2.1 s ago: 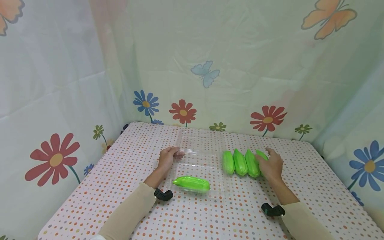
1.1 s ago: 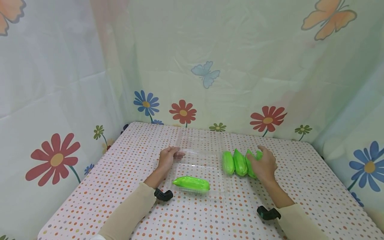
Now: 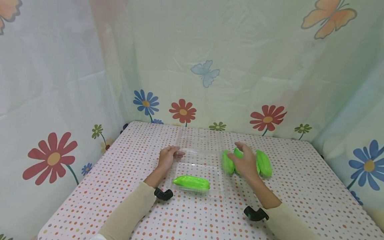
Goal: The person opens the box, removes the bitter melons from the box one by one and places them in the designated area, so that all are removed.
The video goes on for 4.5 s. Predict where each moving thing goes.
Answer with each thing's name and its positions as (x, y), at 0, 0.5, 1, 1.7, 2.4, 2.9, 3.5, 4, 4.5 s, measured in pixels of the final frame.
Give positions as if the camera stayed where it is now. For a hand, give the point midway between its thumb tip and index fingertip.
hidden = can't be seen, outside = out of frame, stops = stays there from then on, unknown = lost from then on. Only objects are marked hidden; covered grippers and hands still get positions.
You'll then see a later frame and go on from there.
right hand: (241, 147) (227, 152) (217, 156) (203, 166) (195, 174) (193, 178) (193, 179) (193, 180) (194, 173)

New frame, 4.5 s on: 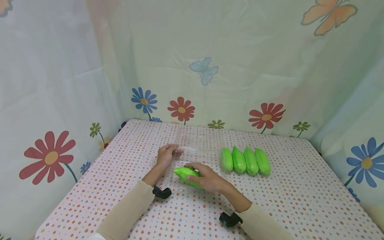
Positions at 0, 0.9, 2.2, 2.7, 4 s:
green bitter melon: (191, 177) (196, 164) (221, 145) (231, 141) (263, 140)
right hand: (193, 171) (200, 157) (228, 138) (239, 134) (274, 134)

